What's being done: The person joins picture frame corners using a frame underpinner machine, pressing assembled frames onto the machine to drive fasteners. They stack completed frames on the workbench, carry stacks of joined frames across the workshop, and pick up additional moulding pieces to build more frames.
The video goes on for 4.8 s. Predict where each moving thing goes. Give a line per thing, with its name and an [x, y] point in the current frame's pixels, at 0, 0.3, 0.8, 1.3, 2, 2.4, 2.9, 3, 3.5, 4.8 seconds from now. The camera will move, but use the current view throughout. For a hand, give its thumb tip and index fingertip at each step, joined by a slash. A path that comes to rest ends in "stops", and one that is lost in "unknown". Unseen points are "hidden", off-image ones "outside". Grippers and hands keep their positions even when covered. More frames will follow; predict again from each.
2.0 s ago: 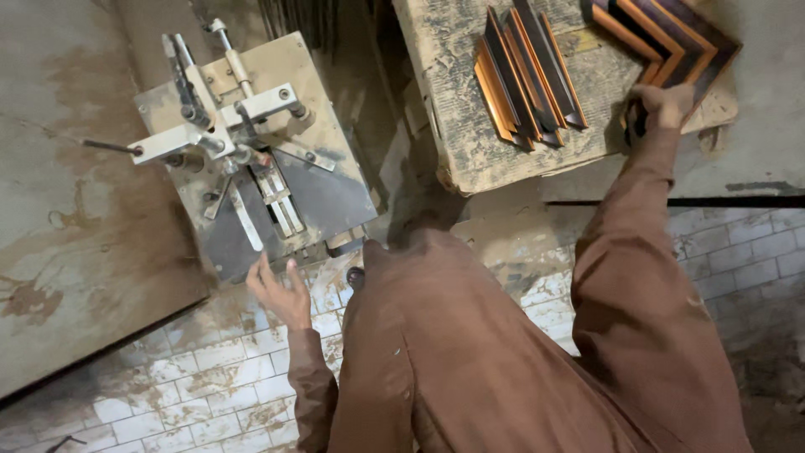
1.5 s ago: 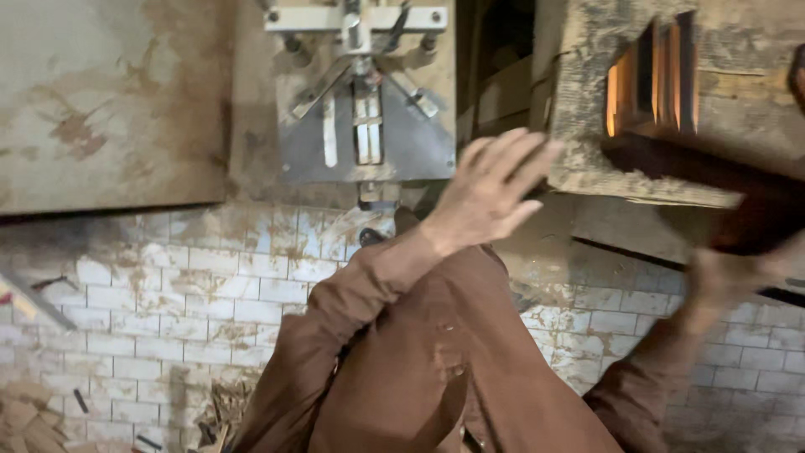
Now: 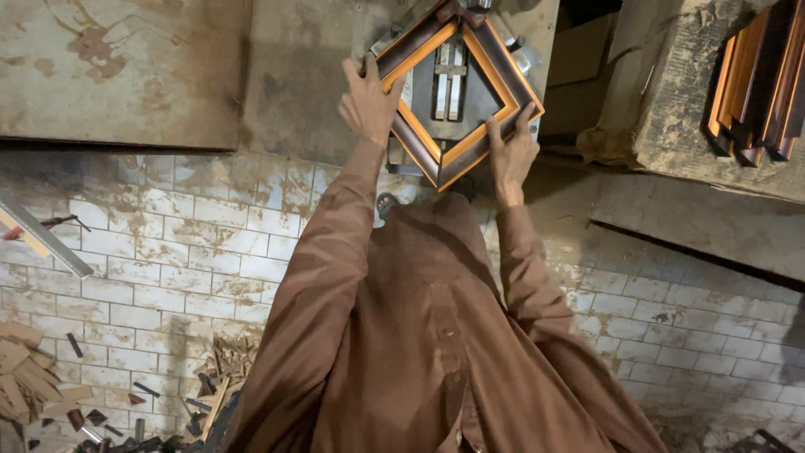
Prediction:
dark and orange picture frame (two joined halves): [450, 94] [451, 92] [448, 92] [444, 119] [445, 118] [444, 119] [443, 116] [443, 117] [443, 117] [448, 101]
left hand: [402, 80]/[368, 58] [404, 78]/[371, 60] [424, 65]/[409, 16] [424, 82]/[410, 46] [422, 89]/[409, 49] [419, 96]/[405, 58] [421, 93]/[405, 58] [422, 93]/[405, 58] [421, 91]/[407, 55] [405, 82]/[374, 66]
right hand: [490, 116]/[535, 101] [499, 94]/[541, 72] [476, 68]/[501, 31] [472, 87]/[493, 56] [470, 94]/[493, 68] [469, 100]/[490, 74] [470, 99]/[490, 71] [470, 100]/[491, 71] [468, 96]/[490, 68] [465, 65]/[492, 37]

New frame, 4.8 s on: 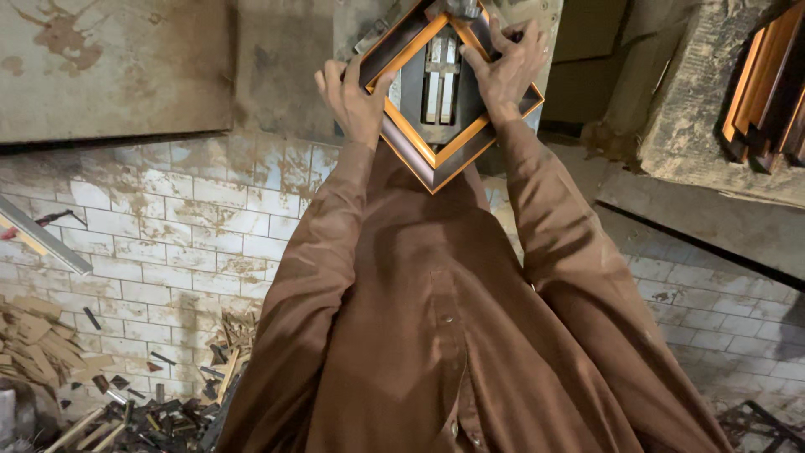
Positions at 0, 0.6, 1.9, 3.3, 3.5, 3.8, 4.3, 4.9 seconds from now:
dark and orange picture frame (two joined halves): [443, 93] [446, 88] [427, 151] [442, 85] [440, 95] [438, 109] stops
left hand: [396, 74]/[362, 57] [396, 77]/[363, 59] [386, 210]/[371, 174] [421, 49]/[404, 7] [420, 62]/[403, 28] [417, 75]/[400, 35] [416, 75]/[398, 35] [415, 85]/[398, 42]
right hand: [462, 53]/[492, 20] [462, 54]/[496, 24] [415, 128]/[443, 63] [467, 41]/[506, 6] [467, 57]/[496, 27] [465, 75]/[492, 46] [466, 79]/[493, 48] [466, 84]/[491, 56]

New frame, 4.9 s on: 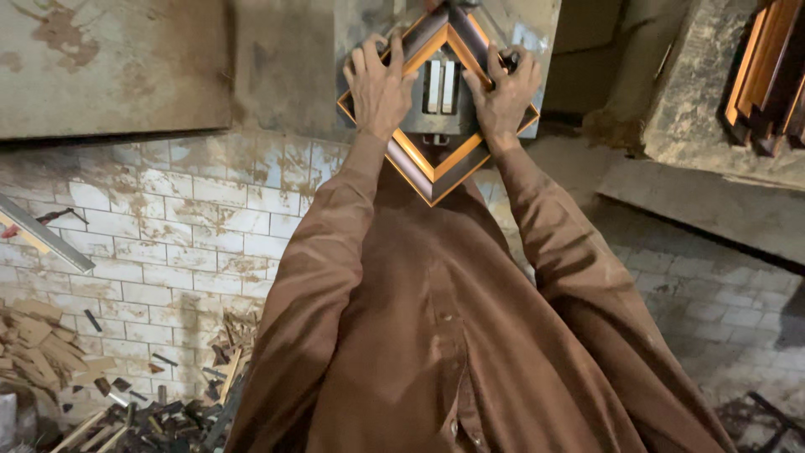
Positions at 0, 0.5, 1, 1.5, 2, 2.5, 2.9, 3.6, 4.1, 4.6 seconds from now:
dark and orange picture frame (two joined halves): [439, 103] [438, 103] [441, 83] [445, 76] [443, 81] [443, 85] [444, 84] [438, 88] [502, 143] outside
dark and orange mitred moulding strip: hidden hidden hidden hidden hidden hidden hidden outside outside [771, 58]
dark and orange mitred moulding strip: hidden hidden hidden hidden hidden hidden hidden outside outside [804, 62]
left hand: [414, 76]/[396, 33] [413, 78]/[396, 39] [419, 45]/[401, 5] [399, 57]/[363, 23] [397, 65]/[361, 53] [399, 68]/[361, 53] [399, 67]/[359, 53] [454, 178]/[442, 137] [463, 222]/[491, 193] outside
right hand: [465, 74]/[491, 45] [464, 75]/[490, 43] [465, 50]/[494, 11] [465, 38]/[495, 4] [464, 44]/[493, 11] [465, 46]/[494, 17] [464, 46]/[494, 16] [461, 56]/[508, 24] [764, 109]/[799, 121] [764, 80]/[769, 97]

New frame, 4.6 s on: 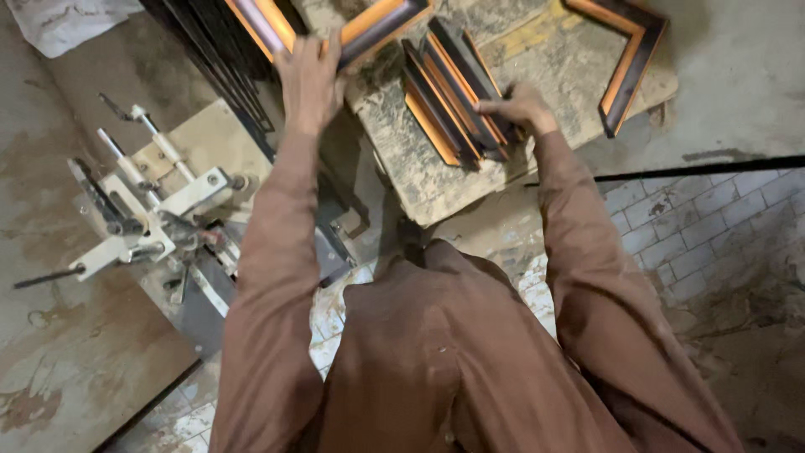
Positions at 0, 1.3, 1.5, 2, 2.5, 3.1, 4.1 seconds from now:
dark and orange mitred moulding strip: [463, 91] [361, 245] [248, 267] [222, 283] [198, 258] [208, 266] [223, 271]
dark and orange mitred moulding strip: [482, 81] [408, 241] [356, 235] [283, 251] [251, 232] [254, 234] [265, 240]
left hand: [347, 79]/[341, 20] [330, 259]/[334, 243] [239, 310]/[231, 291] [235, 311]/[219, 292] [222, 273]/[200, 256] [225, 258]/[185, 249] [245, 273]/[214, 267]
right hand: [471, 107]/[498, 101] [436, 272]/[425, 221] [390, 266]/[368, 225] [320, 269]/[313, 247] [267, 239]/[260, 214] [249, 238]/[242, 211] [270, 250]/[272, 224]

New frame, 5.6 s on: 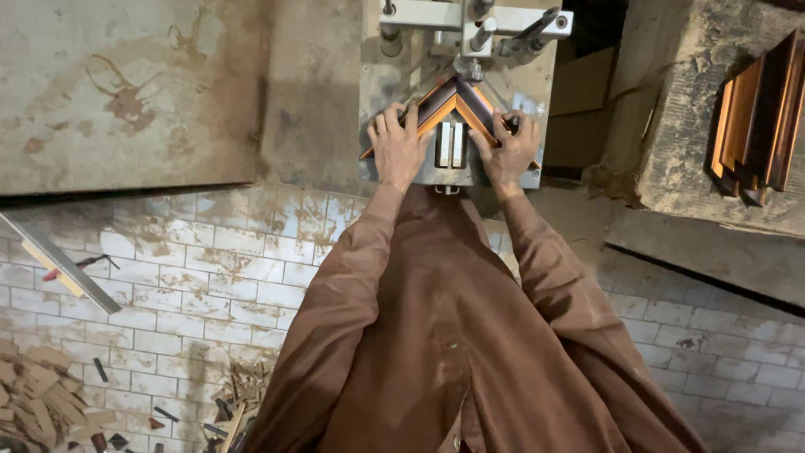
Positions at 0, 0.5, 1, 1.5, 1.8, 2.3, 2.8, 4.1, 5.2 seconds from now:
L-shaped dark and orange frame half: hidden hidden hidden hidden hidden hidden hidden outside [518, 165]
dark and orange mitred moulding strip: [420, 113] [422, 91] [414, 102] [412, 109] [413, 105] [412, 106] [414, 117] [446, 272] [399, 207]
dark and orange mitred moulding strip: [485, 116] [488, 96] [490, 102] [489, 106] [489, 102] [489, 105] [488, 105] [482, 197] [400, 119]
left hand: [429, 134]/[413, 101] [436, 104]/[417, 73] [399, 132]/[373, 117] [403, 140]/[376, 126] [404, 137]/[375, 124] [404, 137]/[374, 126] [407, 149]/[376, 142] [458, 218]/[432, 175] [391, 144]/[347, 128]
right hand: [469, 130]/[493, 109] [468, 103]/[494, 78] [468, 103]/[496, 80] [467, 108]/[495, 87] [469, 107]/[497, 82] [466, 107]/[495, 85] [474, 116]/[509, 87] outside [510, 168]/[543, 147]

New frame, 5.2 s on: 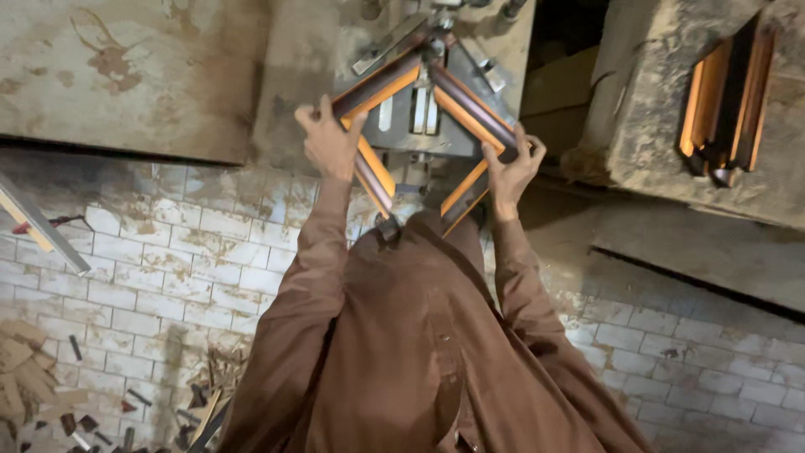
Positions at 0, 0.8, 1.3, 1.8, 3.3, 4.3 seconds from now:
L-shaped dark and orange frame half: [493, 141] [485, 120] [479, 122] [476, 130] [473, 144] [476, 128]
dark and orange mitred moulding strip: [374, 176] [396, 152] [397, 154] [397, 164] [394, 186] [398, 169]
dark and orange mitred moulding strip: [377, 87] [399, 66] [402, 61] [396, 80] [402, 93] [404, 74]
left hand: [368, 112]/[325, 93] [390, 91]/[359, 91] [404, 86]/[390, 47] [410, 88]/[397, 59] [406, 114]/[391, 79] [410, 87]/[395, 55]
right hand: [485, 144]/[517, 123] [480, 111]/[510, 96] [461, 94]/[479, 64] [450, 84]/[474, 55] [452, 114]/[472, 85] [450, 93]/[474, 62]

